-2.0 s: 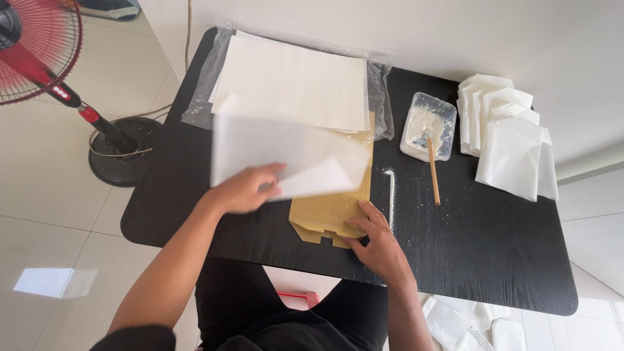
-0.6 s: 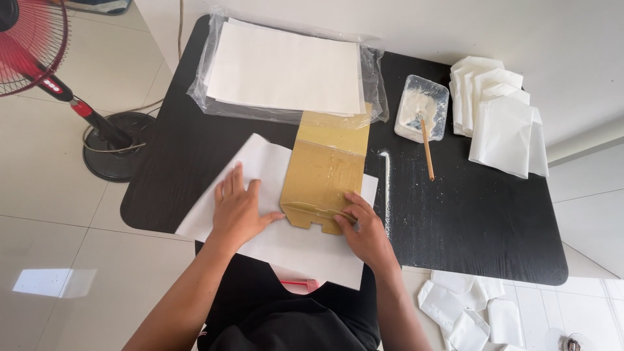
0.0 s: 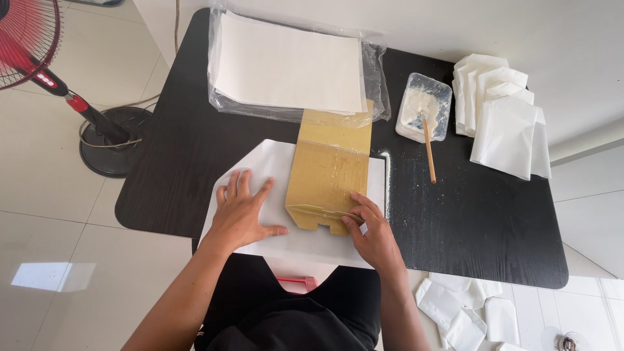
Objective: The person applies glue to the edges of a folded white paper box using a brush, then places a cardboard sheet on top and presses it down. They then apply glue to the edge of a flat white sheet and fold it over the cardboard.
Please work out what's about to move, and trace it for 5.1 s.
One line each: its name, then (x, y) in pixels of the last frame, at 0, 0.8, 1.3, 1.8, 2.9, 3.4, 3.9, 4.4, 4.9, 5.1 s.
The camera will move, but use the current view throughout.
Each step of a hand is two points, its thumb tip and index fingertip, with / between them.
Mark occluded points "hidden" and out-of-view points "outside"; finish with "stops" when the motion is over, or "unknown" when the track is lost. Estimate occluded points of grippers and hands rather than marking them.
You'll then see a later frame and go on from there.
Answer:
left hand: (292, 232)/(271, 183) (295, 232)/(271, 179) (295, 233)/(271, 179) (293, 233)/(270, 179) (292, 234)/(271, 180) (291, 235)/(271, 180) (291, 235)/(271, 181) (288, 237)/(268, 181) (261, 266)/(261, 196) (263, 265)/(264, 195)
right hand: (345, 220)/(349, 221) (340, 222)/(344, 224) (343, 217)/(345, 221) (343, 218)/(347, 222) (344, 221)/(348, 225) (343, 219)/(346, 223) (342, 223)/(345, 225) (345, 222)/(347, 225) (336, 228)/(347, 225) (336, 233)/(348, 226)

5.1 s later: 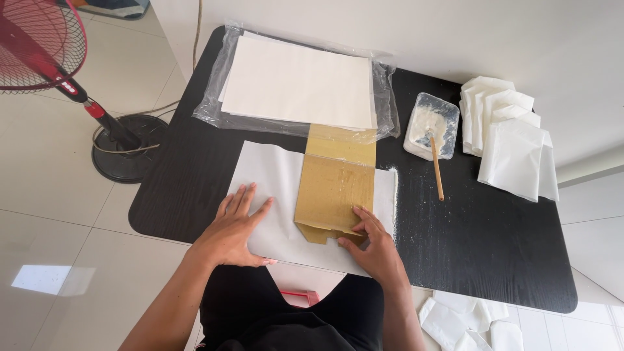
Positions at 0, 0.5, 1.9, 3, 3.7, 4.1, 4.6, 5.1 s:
white paper sheet: (292, 211) (293, 210) (339, 216) (340, 214) (341, 214) (342, 216) (324, 229) (315, 235)
tan cardboard template: (337, 181) (340, 181) (346, 149) (347, 150) (347, 150) (347, 150) (333, 157) (324, 161)
left hand: (268, 271)/(271, 202) (273, 271)/(273, 202) (346, 216)/(328, 183) (341, 219)/(328, 188) (325, 220)/(311, 187) (346, 203)/(324, 168) (333, 226)/(322, 187) (324, 232)/(314, 193)
right hand: (341, 242)/(353, 236) (349, 234)/(354, 234) (367, 226)/(372, 206) (355, 226)/(359, 209) (358, 228)/(362, 211) (359, 228)/(363, 210) (359, 221)/(366, 205) (348, 207)/(368, 181)

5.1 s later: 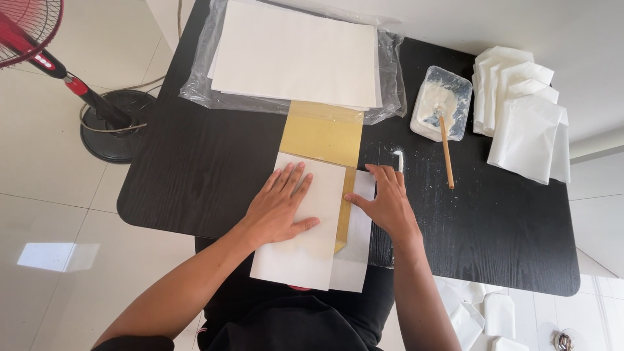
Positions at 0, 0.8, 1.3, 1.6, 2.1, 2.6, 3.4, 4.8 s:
white paper sheet: (311, 224) (308, 224) (310, 219) (318, 199) (317, 194) (317, 193) (317, 194) (330, 199)
tan cardboard template: (321, 146) (321, 146) (321, 144) (328, 129) stops
wooden glue brush: (446, 150) (446, 150) (446, 150) (446, 150) (446, 150) (446, 150) (446, 150) (505, 145)
left hand: (320, 222)/(310, 180) (325, 221)/(315, 180) (344, 225)/(340, 183) (354, 215)/(350, 165) (348, 222)/(348, 160) (347, 223)/(346, 159) (347, 223)/(346, 160) (343, 231)/(380, 167)
right hand: (346, 196)/(368, 167) (348, 199)/(364, 174) (340, 209)/(345, 187) (353, 204)/(356, 175) (343, 248)/(362, 203) (349, 208)/(353, 189) (350, 258)/(369, 208) (488, 122)/(488, 120)

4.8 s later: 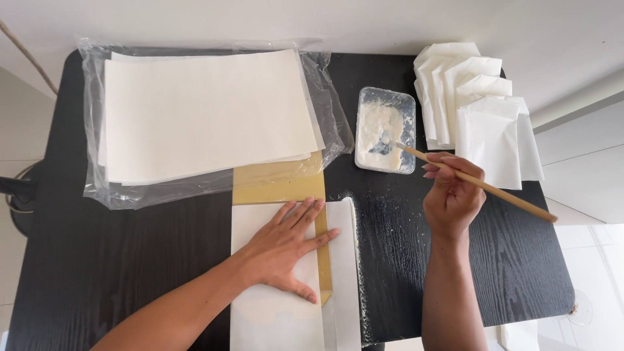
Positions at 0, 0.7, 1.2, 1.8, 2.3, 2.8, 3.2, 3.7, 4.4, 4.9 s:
wooden glue brush: (472, 180) (454, 164) (460, 168) (458, 161) (429, 155) (459, 157) (487, 160) (443, 151) (435, 150) (435, 150)
left hand: (318, 303)/(340, 230) (327, 301)/(333, 249) (327, 301)/(332, 253) (327, 301)/(332, 255) (327, 302)/(334, 254) (329, 307)/(334, 255) (325, 295)/(339, 254) (327, 293)/(343, 253) stops
right hand: (447, 167)/(447, 161) (434, 157)/(425, 151) (441, 159)/(432, 155) (434, 155)/(425, 152) (419, 151)/(411, 143) (451, 152)/(437, 144) (488, 165)/(470, 148) (426, 156)/(414, 152) (407, 162)/(403, 155) (398, 163)/(404, 162)

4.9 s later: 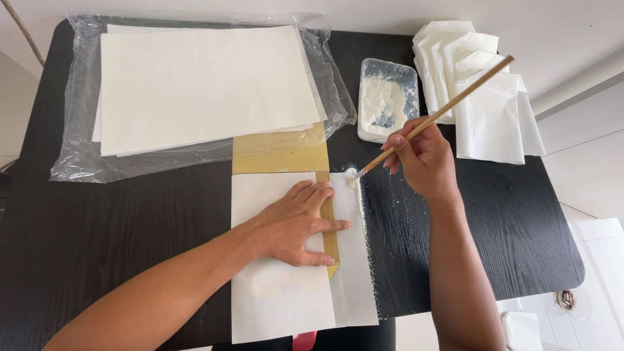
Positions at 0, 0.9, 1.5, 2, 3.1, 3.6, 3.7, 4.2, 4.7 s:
wooden glue brush: (431, 120) (431, 122) (457, 163) (439, 196) (478, 189) (448, 198) (454, 200) (457, 218) (488, 235)
left hand: (331, 265)/(342, 230) (333, 265)/(344, 229) (335, 264)/(347, 228) (340, 257)/(351, 227) (339, 249)/(350, 238) (338, 250)/(348, 239) (338, 250)/(348, 239) (337, 249)/(346, 242) (335, 255)/(345, 247)
right hand: (396, 137)/(402, 138) (392, 140)/(396, 144) (413, 164)/(401, 165) (402, 194)/(391, 196) (433, 189)/(411, 197) (415, 206)/(404, 218) (423, 208)/(408, 218) (417, 219)/(403, 226) (422, 236)/(423, 232)

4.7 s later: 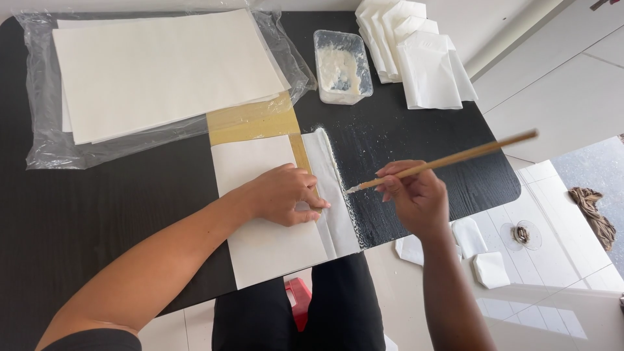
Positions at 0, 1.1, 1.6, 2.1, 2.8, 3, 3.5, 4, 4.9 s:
wooden glue brush: (439, 163) (444, 134) (417, 42) (397, 64) (412, 63) (406, 64) (407, 64) (468, 52) (447, 250)
left hand: (317, 214)/(325, 207) (318, 230)/(324, 208) (319, 236)/(324, 213) (317, 235)/(324, 212) (318, 234)/(324, 210) (317, 235)/(324, 212) (319, 236)/(325, 212) (320, 233)/(331, 212) (315, 236)/(322, 211)
right hand: (387, 176)/(388, 174) (393, 157)/(390, 161) (380, 48)/(381, 45) (373, 65)/(372, 61) (380, 59)/(381, 58) (372, 62)/(375, 60) (374, 60)/(379, 61) (446, 53)/(442, 58) (399, 236)/(394, 232)

